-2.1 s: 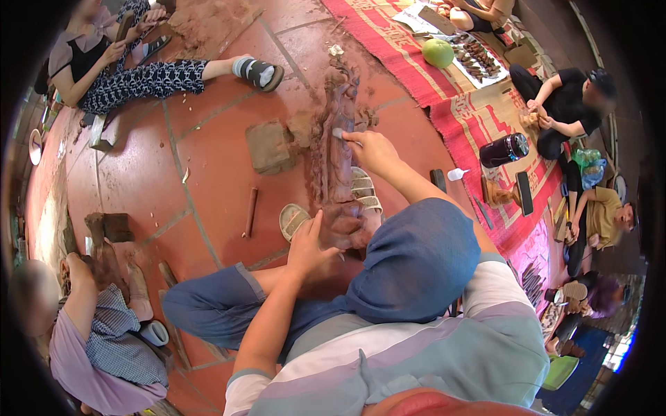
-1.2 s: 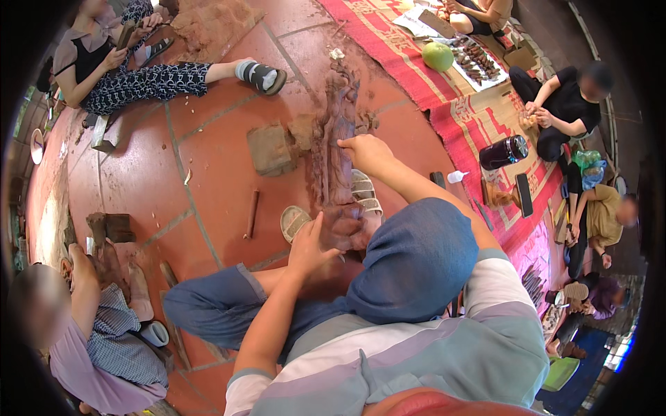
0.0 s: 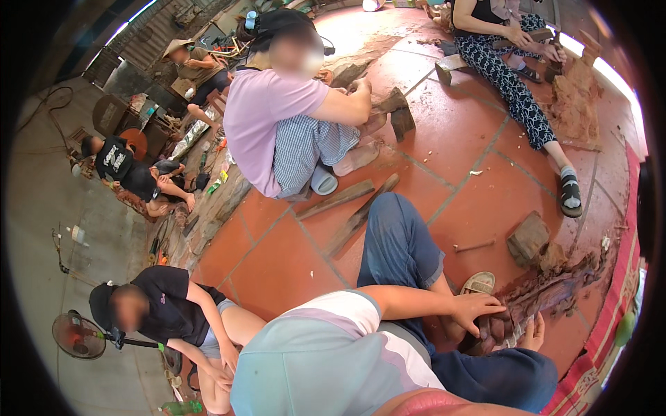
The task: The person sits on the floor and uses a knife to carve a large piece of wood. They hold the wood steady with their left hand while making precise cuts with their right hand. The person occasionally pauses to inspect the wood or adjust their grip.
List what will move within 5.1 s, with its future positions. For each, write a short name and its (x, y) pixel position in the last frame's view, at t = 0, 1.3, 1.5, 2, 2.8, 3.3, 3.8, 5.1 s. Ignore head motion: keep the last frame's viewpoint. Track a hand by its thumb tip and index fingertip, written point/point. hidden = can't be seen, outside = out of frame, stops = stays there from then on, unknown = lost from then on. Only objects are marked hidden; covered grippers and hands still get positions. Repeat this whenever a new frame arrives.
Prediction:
flat steel carving knife: hidden (565, 288) (561, 295) (553, 298) (567, 289) (549, 312) (563, 297) (553, 303)
left hand: (475, 335)/(504, 306) (474, 308)/(487, 291) (478, 324)/(498, 300) (465, 337)/(500, 305) (469, 336)/(503, 304) (467, 333)/(502, 303) (465, 332)/(500, 302) (464, 329)/(501, 299)
right hand: (531, 320)/(538, 313) (557, 303)/(564, 295) (558, 306)/(565, 295) (553, 310)/(557, 299) (555, 309)/(559, 298) (546, 318)/(553, 309) (552, 311)/(560, 301) (550, 311)/(555, 302)

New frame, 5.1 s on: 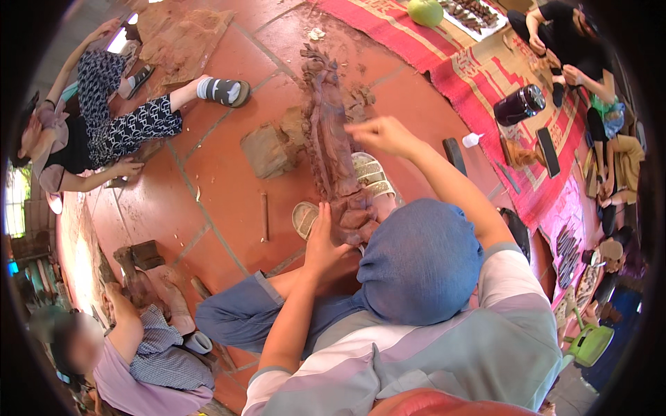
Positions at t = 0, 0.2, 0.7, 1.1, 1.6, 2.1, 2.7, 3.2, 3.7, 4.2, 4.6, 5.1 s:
flat steel carving knife: (348, 130) (342, 137) (350, 133) (341, 125) (382, 174) (357, 130) (339, 101) (339, 96) (360, 83) (385, 70) (388, 93) (376, 117)
left hand: (351, 246)/(325, 203) (349, 245)/(324, 203) (347, 244)/(322, 205) (354, 242)/(322, 203) (355, 147)/(340, 116) (347, 210)/(349, 195) (337, 218)/(323, 199) (342, 215)/(325, 196) (345, 210)/(329, 191) (341, 219)/(326, 201) (340, 223)/(326, 202) unknown
right hand: (356, 135)/(348, 126) (355, 143)/(346, 135) (360, 145)/(352, 133) (351, 140)/(344, 127) (385, 181)/(380, 171) (366, 144)/(361, 129) (351, 109)/(345, 105) (346, 100)/(343, 99) (364, 90)/(359, 87) (371, 70)/(361, 84) (359, 87)/(359, 88) (348, 107)/(353, 109)

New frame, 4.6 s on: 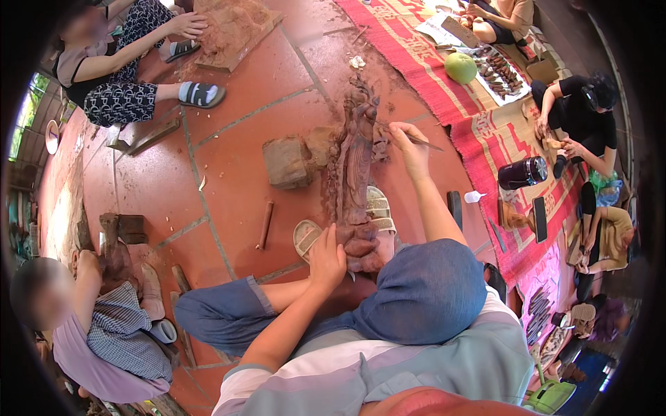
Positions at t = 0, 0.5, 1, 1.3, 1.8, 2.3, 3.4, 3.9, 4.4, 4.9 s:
flat steel carving knife: (416, 139) (402, 159) (400, 139) (394, 153) (399, 135) (398, 139) (403, 155) (402, 146) (402, 153) (397, 154)
right hand: (393, 127)/(392, 127) (380, 143)/(383, 146) (378, 132)/(382, 135) (374, 141)/(377, 142) (376, 130)/(379, 131) (376, 134)/(379, 134) (378, 137)/(381, 138) (377, 137)/(377, 135) stops

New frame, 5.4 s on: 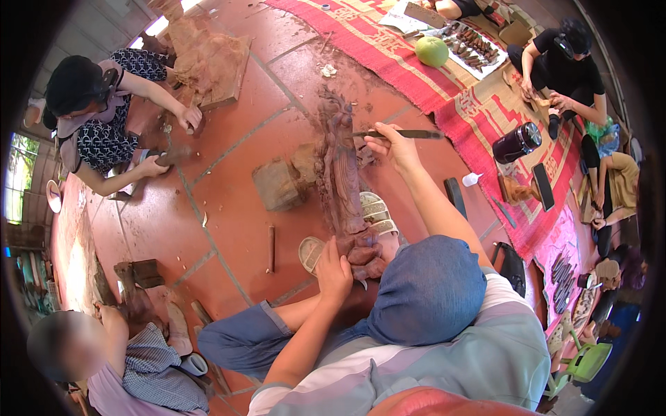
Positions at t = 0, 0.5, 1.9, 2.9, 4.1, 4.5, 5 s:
flat steel carving knife: (398, 133) (391, 156) (388, 143) (384, 149) (402, 145) (397, 142) (400, 151)
right hand: (378, 127)/(378, 132) (364, 146)/(366, 151) (362, 139)/(365, 143) (356, 146)/(362, 147) (376, 138)/(379, 144) (368, 133)/(372, 138) (380, 145)/(383, 149)

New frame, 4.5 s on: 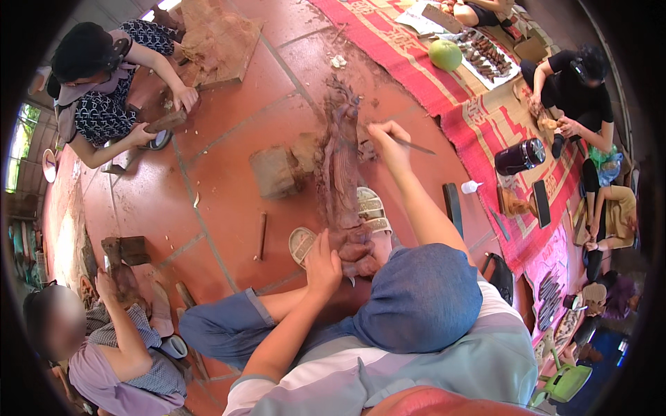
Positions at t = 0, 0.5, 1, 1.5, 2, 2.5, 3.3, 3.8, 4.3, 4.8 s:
flat steel carving knife: (401, 141) (403, 151) (498, 199) (575, 256) (440, 263) (387, 240) (380, 259) (393, 217) (387, 224) (378, 229)
left hand: (335, 254)/(326, 232) (338, 253)/(327, 231) (344, 248)/(331, 228) (367, 273)/(361, 247) (353, 263)/(349, 244) (339, 242)/(337, 233) (357, 222)/(363, 227) (367, 235)/(359, 215) (367, 228)/(361, 204) (359, 222)/(355, 207)
right hand: (372, 129)/(375, 135) (383, 143)/(386, 147) (456, 236)/(452, 237) (577, 243)/(575, 228) (434, 261)/(416, 258) (384, 243)/(376, 246) (388, 265)/(381, 258) (390, 215)/(386, 210) (372, 216)/(371, 211) (368, 224)/(363, 217)

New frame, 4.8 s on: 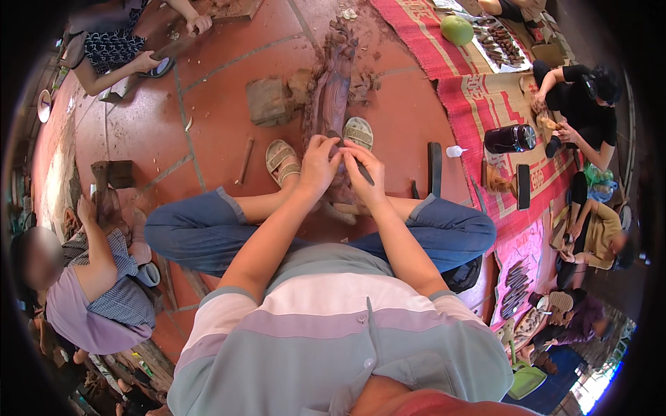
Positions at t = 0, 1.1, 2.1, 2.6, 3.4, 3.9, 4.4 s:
flat steel carving knife: (357, 163) (351, 170) (349, 138) (371, 132) (376, 136) (375, 137) (383, 147)
left hand: (340, 155)/(338, 140) (338, 155)/(338, 143) (338, 140)/(334, 132) (298, 164)/(285, 148) (304, 164)/(292, 150) stops
right hand: (347, 155)/(344, 148) (342, 161)/(336, 159) (338, 138)/(337, 136) (343, 123)/(346, 127) (347, 125)/(350, 126) (348, 124)/(352, 125) (353, 132)/(358, 135)

